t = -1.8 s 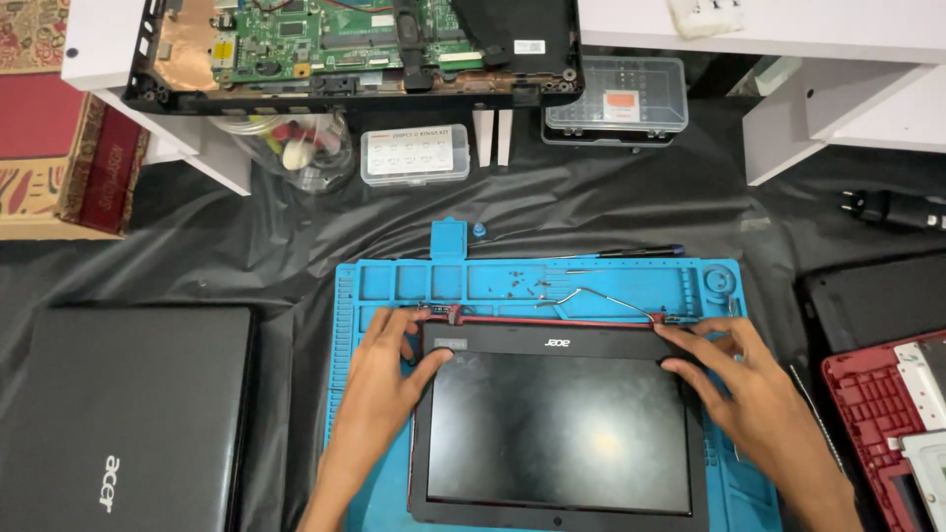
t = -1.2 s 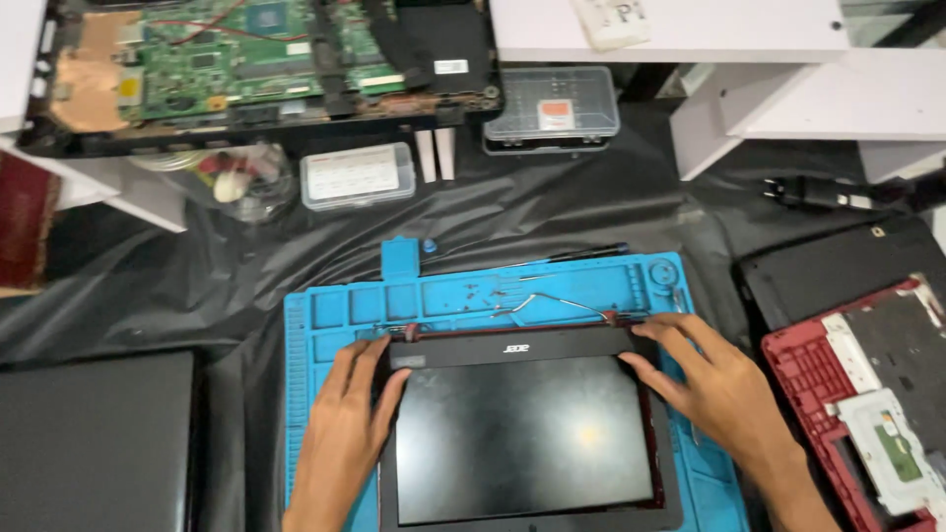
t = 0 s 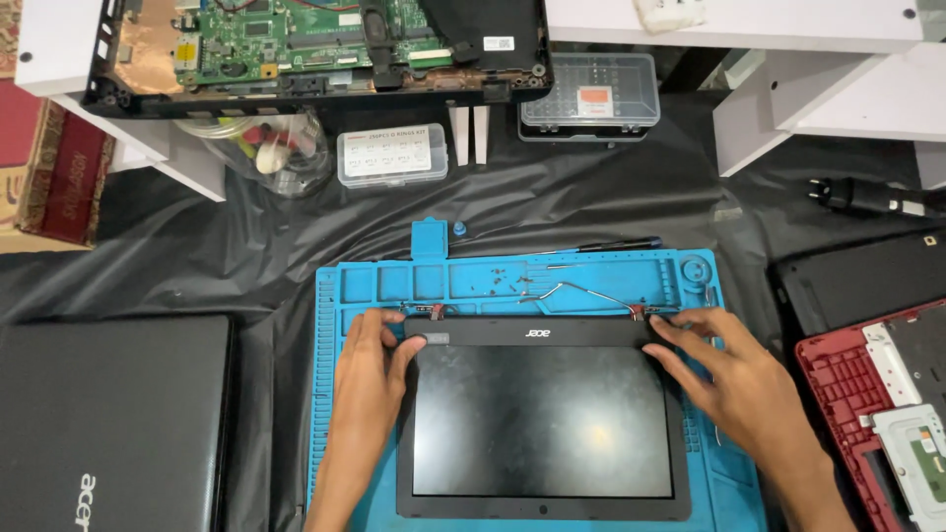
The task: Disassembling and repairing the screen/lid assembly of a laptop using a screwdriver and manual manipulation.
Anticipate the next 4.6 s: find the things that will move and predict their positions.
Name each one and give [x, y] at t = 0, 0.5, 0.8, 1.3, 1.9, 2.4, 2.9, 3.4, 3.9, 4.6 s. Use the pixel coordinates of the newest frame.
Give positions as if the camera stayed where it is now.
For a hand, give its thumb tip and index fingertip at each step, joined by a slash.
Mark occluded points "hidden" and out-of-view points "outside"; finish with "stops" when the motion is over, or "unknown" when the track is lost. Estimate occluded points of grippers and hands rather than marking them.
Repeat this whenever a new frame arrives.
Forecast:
Acer laptop screen assembly: [542, 417] [541, 414] [544, 414] [538, 415] [541, 417] [527, 409] [540, 397] [537, 363] [566, 325] [517, 318]
left hand: [418, 341]/[397, 320] [466, 384]/[491, 331] [502, 387]/[522, 336] [513, 385]/[521, 338] [518, 385]/[519, 339] [639, 529]/[612, 451] [616, 446]/[643, 403] [618, 393]/[647, 351] [548, 352]/[530, 314] [405, 353]/[374, 320]
right hand: [656, 359]/[657, 320] [634, 365]/[630, 316] [623, 378]/[632, 315] [668, 461]/[690, 401] [684, 418]/[665, 408] [678, 365]/[660, 384] [751, 417]/[752, 380] [745, 389]/[755, 359] [620, 368]/[627, 317] [545, 346]/[549, 307]

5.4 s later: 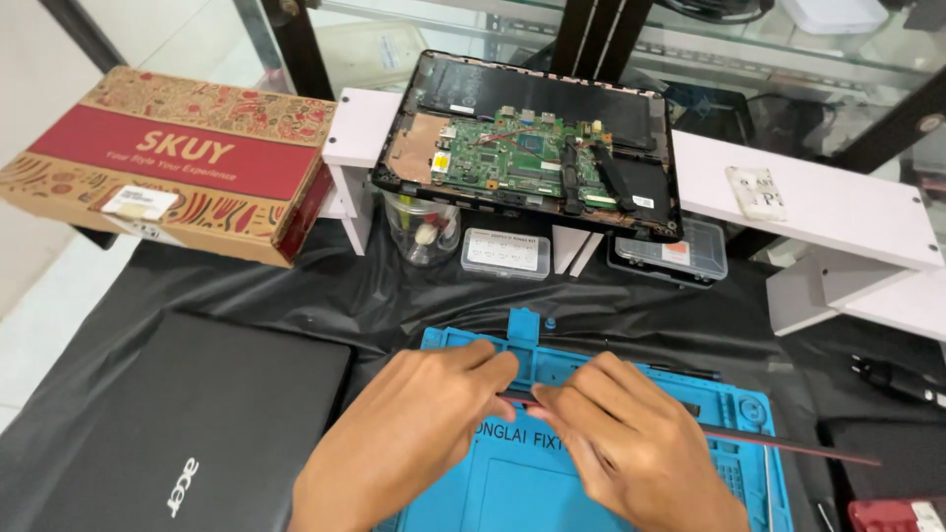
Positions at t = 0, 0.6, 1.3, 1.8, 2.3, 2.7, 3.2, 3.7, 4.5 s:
Acer laptop screen assembly: [636, 420] [653, 411] [638, 449] [609, 464] [601, 501] [598, 441] [617, 449] [622, 455] [614, 476]
left hand: [501, 413]/[486, 396] [491, 389]/[476, 374] [461, 414]/[479, 391] [457, 420]/[472, 401] [463, 422]/[472, 395] [472, 375]/[479, 356] [497, 432]/[502, 403] [505, 439]/[506, 420] [464, 451]/[485, 427]
right hand: [542, 418]/[545, 393] [531, 408]/[542, 372] [757, 509]/[749, 458] [750, 456]/[724, 489] [747, 470]/[720, 483] [761, 467]/[746, 471] [751, 502]/[757, 462] [742, 519]/[757, 467] [542, 477]/[564, 459]

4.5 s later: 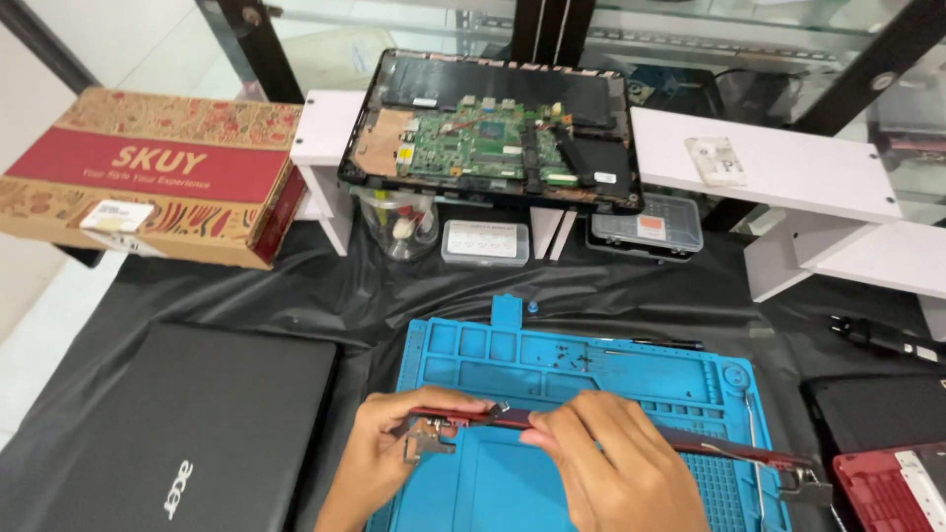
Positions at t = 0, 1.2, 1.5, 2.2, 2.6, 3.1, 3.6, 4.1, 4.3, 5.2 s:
Acer laptop screen assembly: [599, 433] [565, 399] [563, 398] [545, 444] [532, 432] [557, 408] [584, 398] [561, 398] [558, 400] [539, 413]
left hand: [455, 424]/[474, 401] [425, 398]/[427, 400] [438, 400]/[440, 398] [392, 481]/[387, 434] [389, 446]/[384, 407] [603, 501]/[610, 462] [590, 437]/[626, 423] [549, 460]/[582, 437] [438, 431]/[446, 409] [432, 358]/[438, 325]
right hand: [530, 440]/[548, 421] [716, 437]/[717, 428] [703, 440]/[701, 431] [697, 502]/[690, 440] [674, 472]/[664, 434] [706, 450]/[674, 418] [700, 486]/[738, 449] [716, 474]/[718, 466] [715, 465]/[723, 457] [704, 491]/[703, 464]

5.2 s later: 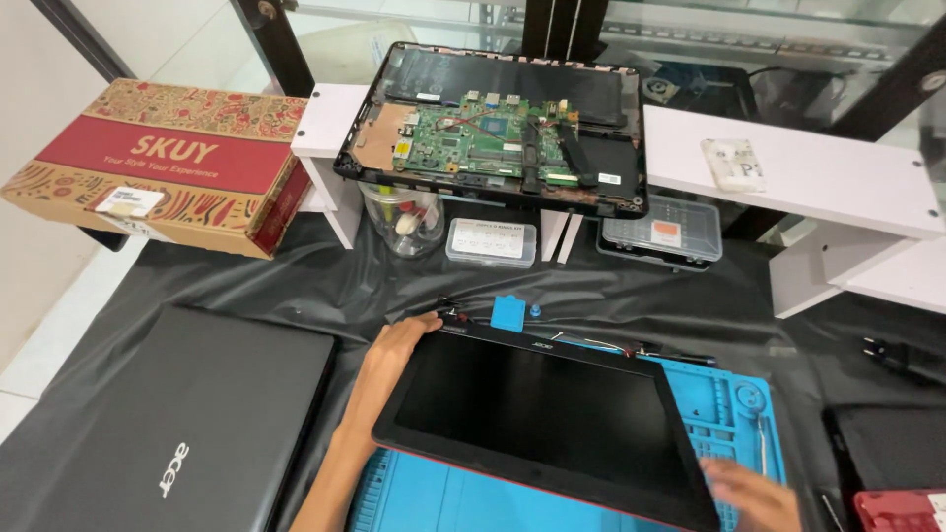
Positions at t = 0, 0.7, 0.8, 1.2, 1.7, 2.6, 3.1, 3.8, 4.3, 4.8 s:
Acer laptop screen assembly: [537, 417] [540, 429] [540, 435] [547, 436] [558, 440] [551, 440] [554, 443] [550, 446] [545, 442] [538, 435]
black-handled screwdriver: [665, 356] [665, 356] [665, 356] [665, 356] [693, 363] [682, 325] [687, 309] [674, 307] stops
left hand: [427, 355]/[435, 322] [411, 361]/[438, 332] [415, 355]/[442, 332] [546, 331]/[552, 317] [659, 342]/[648, 359] [660, 336]/[657, 346] [670, 309]/[667, 303] [585, 316]/[589, 300] [457, 312]/[447, 302] [482, 327]/[482, 318]
right hand: [709, 509]/[710, 481] [663, 465]/[672, 423] [660, 467]/[670, 431] [663, 465]/[674, 437] [663, 467]/[679, 442] [660, 472]/[677, 446] [662, 471]/[681, 455] [674, 468]/[673, 443] [696, 462]/[708, 424] [663, 468]/[667, 436]

